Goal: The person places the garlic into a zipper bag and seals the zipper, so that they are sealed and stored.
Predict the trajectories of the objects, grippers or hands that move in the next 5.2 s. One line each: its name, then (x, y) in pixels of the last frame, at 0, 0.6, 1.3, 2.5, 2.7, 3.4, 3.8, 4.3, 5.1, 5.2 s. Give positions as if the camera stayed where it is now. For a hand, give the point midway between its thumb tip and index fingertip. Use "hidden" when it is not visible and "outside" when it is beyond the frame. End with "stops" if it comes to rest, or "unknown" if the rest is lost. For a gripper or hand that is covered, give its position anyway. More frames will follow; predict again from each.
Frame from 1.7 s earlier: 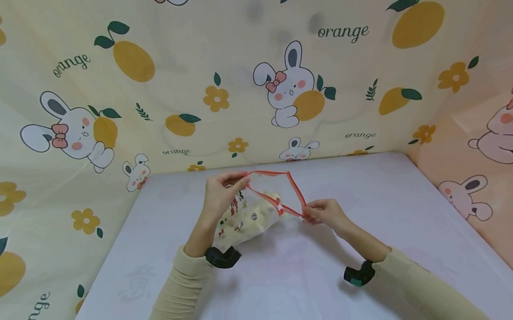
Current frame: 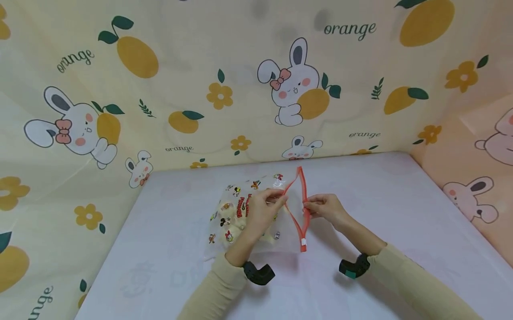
left hand: (291, 194) (301, 202) (311, 210) (329, 271) (330, 271) (327, 256) stops
right hand: (308, 203) (308, 204) (309, 205) (308, 200) (311, 202) (319, 225) (321, 241) (323, 252) (321, 251) (321, 248)

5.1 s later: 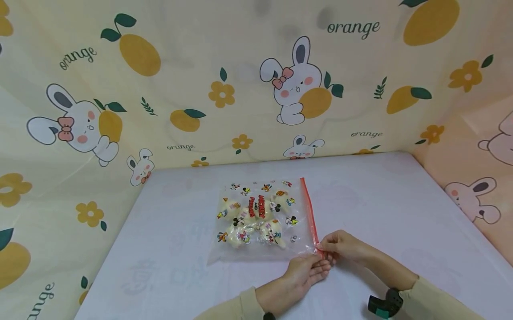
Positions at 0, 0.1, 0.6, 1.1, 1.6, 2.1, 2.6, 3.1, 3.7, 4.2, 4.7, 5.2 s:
right hand: (322, 251) (322, 248) (321, 246) (321, 247) (320, 245) (318, 240) (317, 235) (317, 230) (315, 225) (314, 223) (313, 217) (312, 214)

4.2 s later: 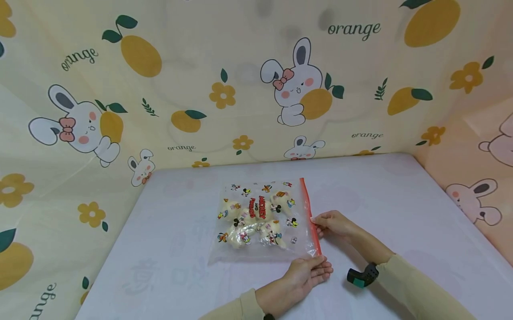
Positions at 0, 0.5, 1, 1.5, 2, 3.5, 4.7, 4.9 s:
right hand: (314, 224) (314, 217) (313, 214) (313, 211) (312, 208) (310, 199) (310, 195) (310, 193)

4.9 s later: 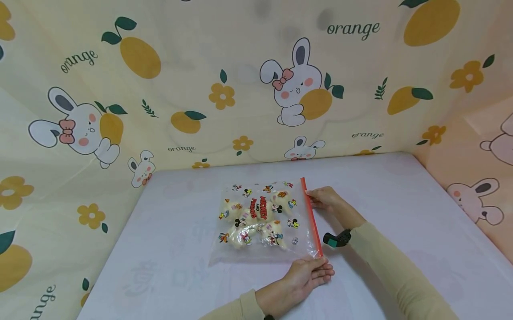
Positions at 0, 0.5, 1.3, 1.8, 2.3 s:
right hand: (310, 193) (310, 190) (310, 187) (310, 184) (310, 182)

